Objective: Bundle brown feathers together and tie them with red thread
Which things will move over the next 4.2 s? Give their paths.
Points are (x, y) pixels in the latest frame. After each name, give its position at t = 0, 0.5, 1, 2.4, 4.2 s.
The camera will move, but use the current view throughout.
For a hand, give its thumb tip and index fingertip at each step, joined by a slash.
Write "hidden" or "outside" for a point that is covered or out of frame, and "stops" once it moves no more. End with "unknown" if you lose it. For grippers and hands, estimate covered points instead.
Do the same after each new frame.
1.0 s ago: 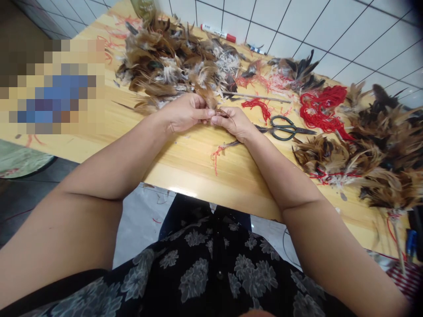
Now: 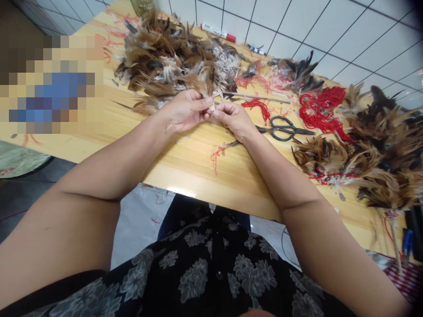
small bunch of brown feathers: (208, 90) (207, 90) (211, 95) (220, 96) (246, 82)
left hand: (226, 97)/(207, 106) (224, 95)/(205, 104) (221, 106)/(210, 108) (221, 96)/(201, 95) (198, 82)/(183, 74)
right hand: (196, 108)/(212, 115) (197, 105)/(213, 114) (198, 108)/(213, 116) (208, 103)/(218, 116) (227, 87)/(228, 106)

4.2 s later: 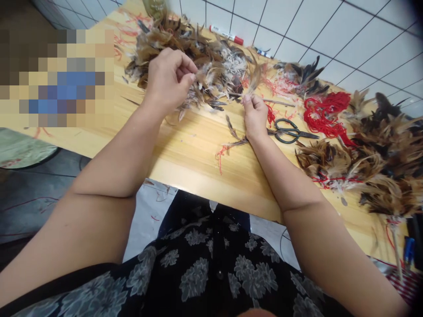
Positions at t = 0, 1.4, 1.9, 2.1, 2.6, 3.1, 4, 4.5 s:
small bunch of brown feathers: (252, 84) (235, 88) (223, 93) (224, 93) (221, 96) (221, 95) (235, 91) (233, 90)
left hand: (205, 82)/(192, 74) (205, 106)/(203, 103) (219, 110)/(212, 100) (223, 108)/(212, 101) (222, 113)/(210, 108) (215, 96)/(202, 91) (208, 95)/(200, 92) (194, 95)/(181, 91)
right hand: (233, 88)/(233, 107) (222, 98)/(226, 112) (211, 100)/(218, 117) (214, 99)/(217, 116) (205, 101)/(220, 118) (208, 100)/(221, 117) (224, 89)/(228, 110) (215, 93)/(229, 111)

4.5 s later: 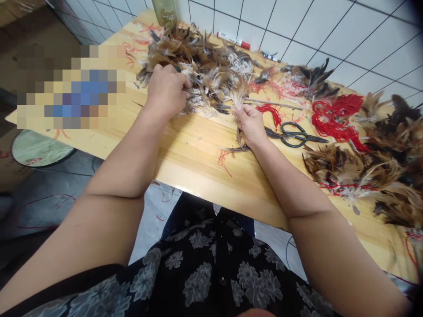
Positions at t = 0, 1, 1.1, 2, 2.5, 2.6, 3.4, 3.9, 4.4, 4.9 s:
small bunch of brown feathers: (239, 94) (237, 96) (236, 96) (228, 102) (230, 99) (230, 99) (225, 97) (236, 93) stops
left hand: (200, 99)/(189, 96) (220, 111)/(216, 113) (218, 110)/(214, 113) (224, 110)/(222, 113) (234, 114)/(225, 116) (238, 113)/(225, 115) (237, 110)/(221, 113) (216, 90)/(204, 89) (215, 112)/(217, 112) (212, 105)/(220, 108)
right hand: (221, 98)/(235, 114) (225, 99)/(230, 118) (223, 100)/(230, 118) (209, 112)/(227, 123) (214, 106)/(228, 119) (214, 106)/(226, 120) (210, 114)/(223, 120) (214, 101)/(231, 117) (222, 98)/(231, 115) (221, 100)/(229, 118)

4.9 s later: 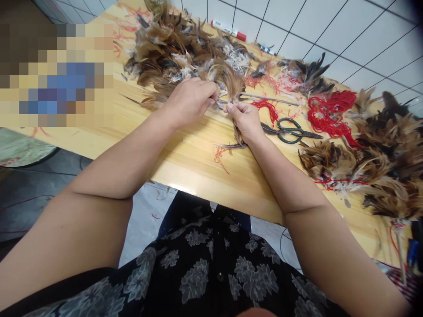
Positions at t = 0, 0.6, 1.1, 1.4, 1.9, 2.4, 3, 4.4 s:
small bunch of brown feathers: (234, 89) (225, 96) (241, 84) (242, 85) (240, 84) (238, 85) (235, 87) (229, 88)
left hand: (207, 100)/(215, 103) (216, 104)/(221, 111) (213, 92)/(214, 98) (212, 116)/(217, 119) (178, 76)/(172, 82) (191, 93)/(189, 96) (213, 93)/(208, 97) (222, 110)/(216, 109)
right hand: (217, 94)/(225, 113) (205, 109)/(223, 119) (221, 93)/(231, 105) (217, 90)/(234, 105) (221, 87)/(233, 106) unknown

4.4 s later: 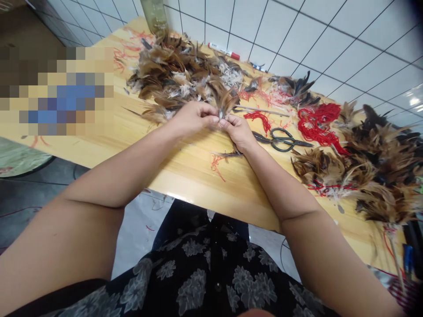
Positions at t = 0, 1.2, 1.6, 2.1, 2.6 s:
small bunch of brown feathers: (224, 101) (214, 96) (215, 98) (215, 97) (218, 103)
left hand: (218, 120)/(212, 120) (229, 105)/(214, 113) (229, 109)/(214, 114) (229, 110)/(215, 115) (222, 124)/(213, 120)

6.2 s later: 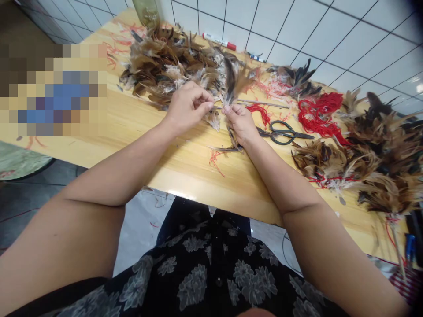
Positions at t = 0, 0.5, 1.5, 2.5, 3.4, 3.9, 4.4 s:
small bunch of brown feathers: (233, 85) (221, 94) (211, 92) (229, 85) (216, 98) stops
left hand: (219, 106)/(210, 107) (221, 106)/(206, 110) (230, 107)/(209, 110) (218, 124)/(214, 121) (210, 118)/(210, 113) (199, 110)/(210, 85) (220, 117)/(212, 118)
right hand: (211, 95)/(222, 112) (197, 111)/(214, 121) (208, 109)/(212, 116) (215, 96)/(221, 113) (199, 112)/(218, 123) (203, 109)/(219, 122) (202, 114)/(221, 123)

